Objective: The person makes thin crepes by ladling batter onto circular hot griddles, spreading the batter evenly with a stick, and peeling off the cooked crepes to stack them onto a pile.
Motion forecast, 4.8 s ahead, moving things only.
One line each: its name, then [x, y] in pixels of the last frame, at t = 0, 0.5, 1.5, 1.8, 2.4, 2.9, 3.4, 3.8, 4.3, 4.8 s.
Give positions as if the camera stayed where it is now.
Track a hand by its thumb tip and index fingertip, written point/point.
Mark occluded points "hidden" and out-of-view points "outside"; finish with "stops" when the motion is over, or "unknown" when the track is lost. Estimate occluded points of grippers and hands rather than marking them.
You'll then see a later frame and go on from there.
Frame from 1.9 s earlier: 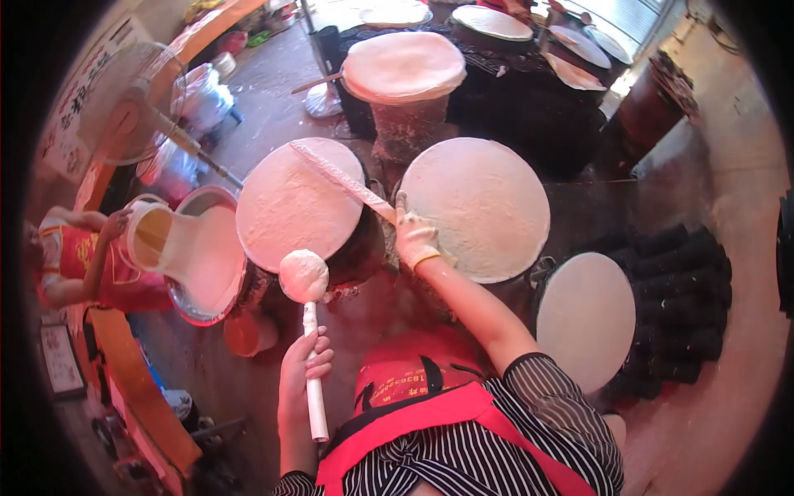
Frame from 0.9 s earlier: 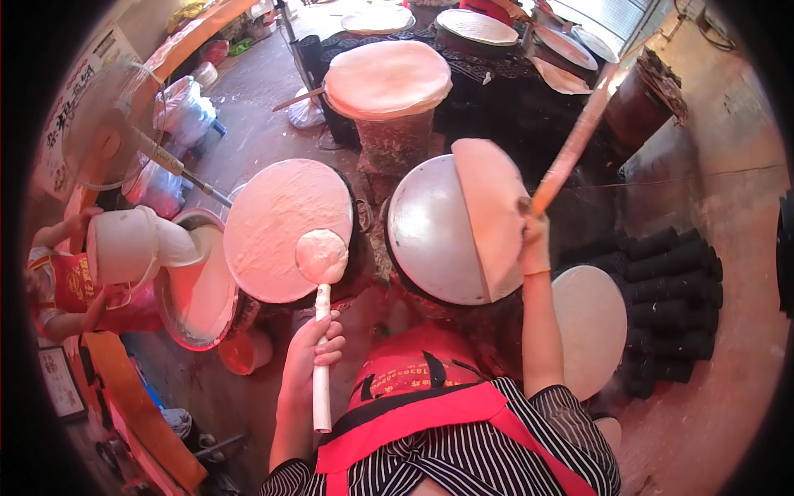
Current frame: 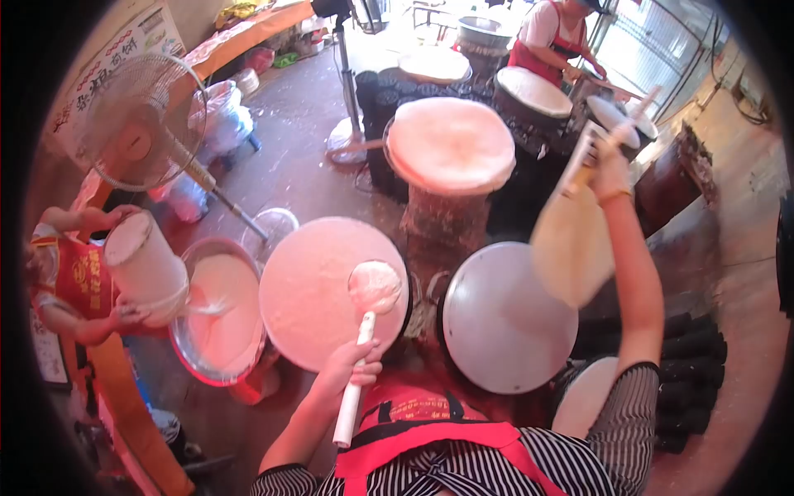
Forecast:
metal ladle with white handle: [365, 335] [289, 233] [473, 324] [573, 367] [570, 314] [428, 388] [380, 415] [398, 443] [417, 465] [425, 477]
long flat wooden spreader stick: [614, 139] [544, 148] [562, 320] [599, 383] [562, 373] [537, 352] [528, 343] [572, 364] [580, 342] [547, 345]
thin round crepe: [573, 229] [453, 129] [453, 144] stops
left hand: [372, 338]/[377, 338] [293, 237]/[297, 238] [476, 336]/[469, 333] [566, 372]/[565, 363] [563, 327]/[561, 319] [429, 395]/[437, 398] [395, 418]/[390, 429] [402, 437]/[415, 446] [423, 457]/[434, 460] [429, 473]/[439, 474]
right hand: [594, 128]/[591, 129] [515, 137]/[512, 134] [579, 385]/[584, 364] [589, 438]/[600, 421] [552, 399]/[561, 384] [533, 367]/[542, 354] [521, 363]/[525, 350] [569, 380]/[569, 369] [588, 357]/[581, 347] [578, 367]/[568, 359]

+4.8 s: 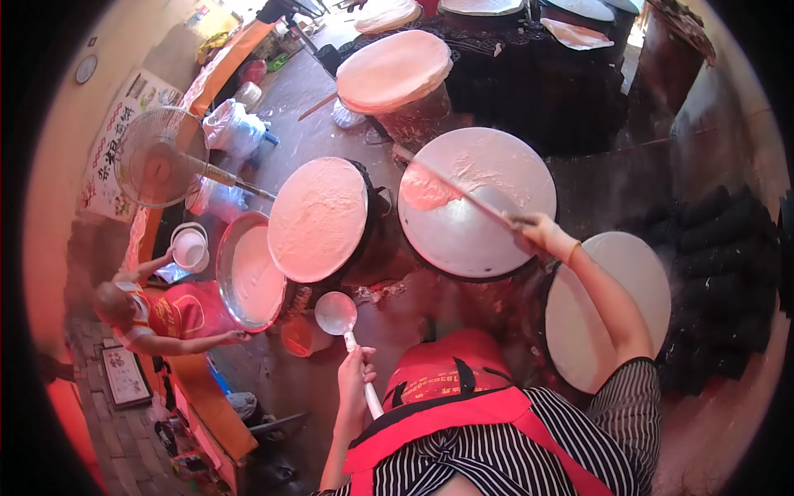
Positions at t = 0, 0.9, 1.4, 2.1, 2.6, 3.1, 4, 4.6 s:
metal ladle with white handle: [354, 348] [270, 322] [261, 336] [317, 341] [341, 337] [329, 324] [339, 317] [372, 263]
long flat wooden spreader stick: [469, 197] [378, 227] [418, 278] [431, 290] [517, 252] [447, 254] [455, 257] [426, 290]
left hand: [356, 343]/[371, 349] [273, 326]/[284, 336] [266, 338]/[275, 345] [324, 346]/[335, 353] [346, 342]/[361, 340] [332, 328]/[337, 331] [343, 322]/[347, 325] [382, 258]/[378, 262]
right hand: [520, 218]/[512, 214] [372, 251]/[368, 251] [410, 296]/[424, 285] [440, 325]/[444, 309] [515, 269]/[513, 259] [444, 278]/[453, 262] [462, 305]/[469, 291] [426, 328]/[435, 315]

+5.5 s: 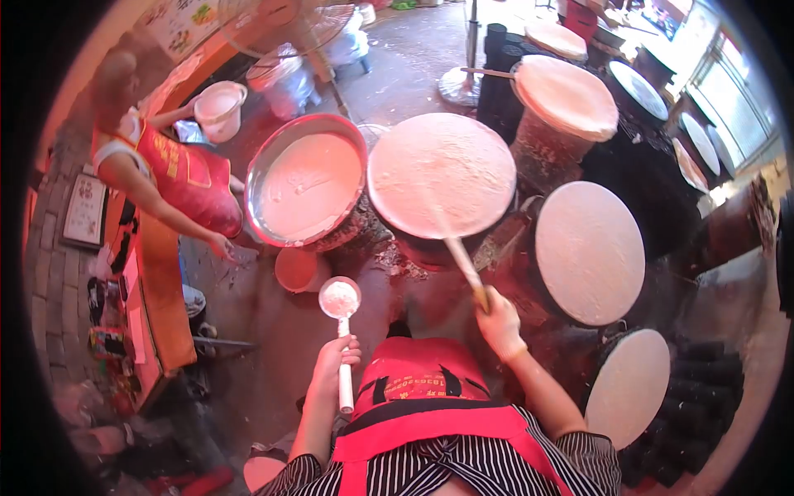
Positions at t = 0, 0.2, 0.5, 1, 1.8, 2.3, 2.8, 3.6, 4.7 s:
metal ladle with white handle: [344, 335] [300, 307] [268, 261] [297, 198] [328, 169] [265, 186] [278, 169] [198, 112] [436, 135]
long flat wooden spreader stick: [455, 246] [354, 218] [348, 197] outside [630, 136] [335, 154] [289, 171] [248, 109] [482, 208]
thin round crepe: [442, 175] [442, 175] [442, 175] [531, 52] [567, 95] stops
left hand: [350, 332]/[352, 334] [305, 305]/[309, 306] [272, 256]/[275, 258] [300, 195]/[304, 197] [321, 166]/[335, 164] [268, 186]/[274, 182] [279, 161]/[281, 162] [199, 103]/[200, 111] [445, 135]/[438, 140]
right hand: [477, 299]/[484, 292] [402, 240]/[401, 220] [408, 199]/[409, 200] [563, 8]/[571, 20] [610, 131]/[607, 134] [338, 181]/[340, 161] [300, 217]/[300, 190] [272, 160]/[265, 134] [455, 253]/[472, 242]

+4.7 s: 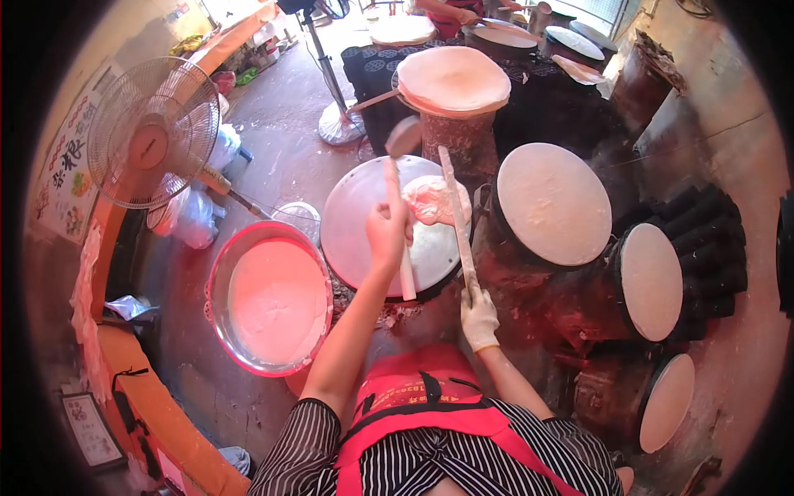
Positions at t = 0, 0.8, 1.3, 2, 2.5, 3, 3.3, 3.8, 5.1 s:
metal ladle with white handle: [396, 201] [248, 334] [257, 341] [315, 363] [320, 373] [317, 368] [296, 350] [242, 395] [279, 396]
long flat wooden spreader stick: [462, 236] [383, 228] [381, 235] [400, 243] [403, 236] [418, 253] [407, 280] [300, 234] [345, 312]
left hand: [405, 197]/[399, 204] [262, 335]/[263, 348] [277, 348]/[280, 349] [342, 359]/[344, 356] [344, 368]/[349, 372] [337, 363]/[340, 366] [313, 352]/[320, 354] [259, 406]/[263, 399] [295, 406]/[302, 397]
right hand: [464, 288]/[472, 268] [382, 246]/[389, 230] [382, 254]/[387, 240] [428, 262]/[421, 253] [439, 243]/[429, 239] [470, 266]/[460, 260] [451, 320]/[446, 306] [293, 263]/[304, 252] [347, 325]/[346, 328]

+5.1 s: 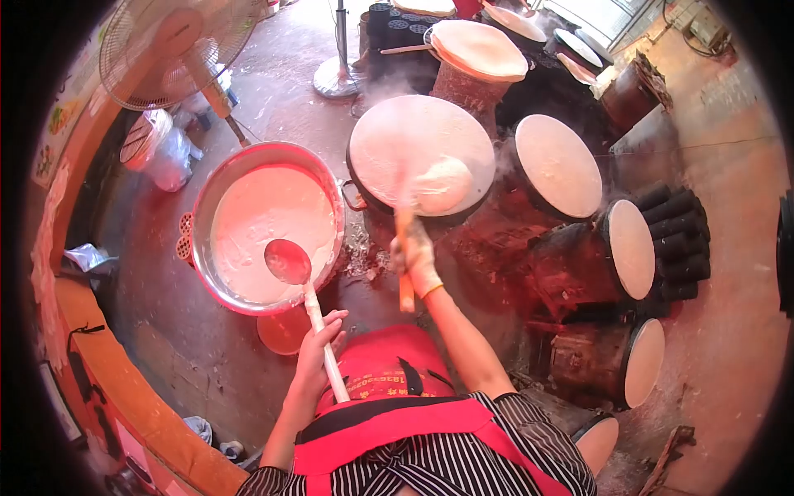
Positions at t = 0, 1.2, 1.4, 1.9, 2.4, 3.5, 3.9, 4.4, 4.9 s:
metal ladle with white handle: [313, 308] [412, 258] [417, 258] [435, 207] [364, 240] [611, 321] [671, 332] [678, 306] [689, 313]
long flat wooden spreader stick: [404, 208] [483, 189] [494, 187] [470, 211] [420, 214] [628, 334] [655, 368] [673, 302] [702, 400]
thin round crepe: [644, 362] [644, 362] [644, 362] [644, 362] [644, 362] [644, 362] [644, 362] [643, 363] [654, 390]
left hand: [336, 318]/[342, 309] [418, 264]/[422, 267] [423, 261]/[426, 265] [444, 204]/[443, 209] [372, 238]/[372, 243] [612, 321]/[610, 328] [672, 335]/[668, 339] [678, 309]/[676, 311] [689, 315]/[687, 317]
right hand: [407, 221]/[400, 228] [494, 217]/[490, 206] [502, 208]/[498, 198] [484, 245]/[478, 234] [453, 262]/[455, 247] [602, 369]/[603, 372] [636, 384]/[633, 387] [660, 328]/[664, 332] [686, 397]/[687, 397]

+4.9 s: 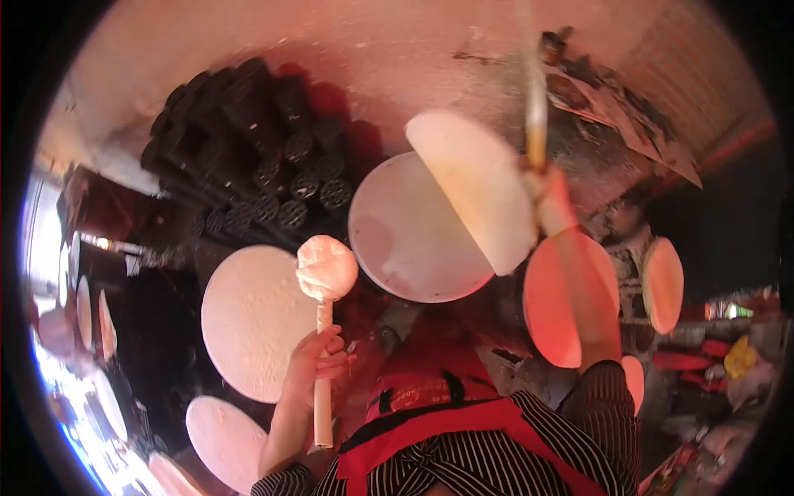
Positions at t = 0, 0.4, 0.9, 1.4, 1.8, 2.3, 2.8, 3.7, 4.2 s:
metal ladle with white handle: [324, 322] [430, 287] [509, 291] [554, 281] [513, 240] [438, 198] [338, 309] [342, 365] [382, 379]
long flat wooden spreader stick: [536, 105] [763, 311] [690, 343] [673, 261] [569, 256] [483, 257] [453, 232] [503, 240] [484, 245]
thin round crepe: [478, 188] [715, 232] [663, 285] stops
left hand: [328, 326]/[335, 326] [421, 280]/[438, 285] [515, 292]/[506, 276] [558, 272]/[551, 284] [511, 254]/[504, 242] [448, 196]/[445, 198] [360, 322]/[363, 328] [372, 366]/[369, 373] [409, 374]/[408, 382]
right hand: [521, 168]/[520, 160] [747, 291]/[745, 284] [681, 328]/[677, 333] [669, 305]/[666, 294] [588, 309]/[584, 286] [480, 290]/[483, 275] [446, 243]/[445, 237] [501, 263]/[500, 250] [517, 261]/[506, 249]

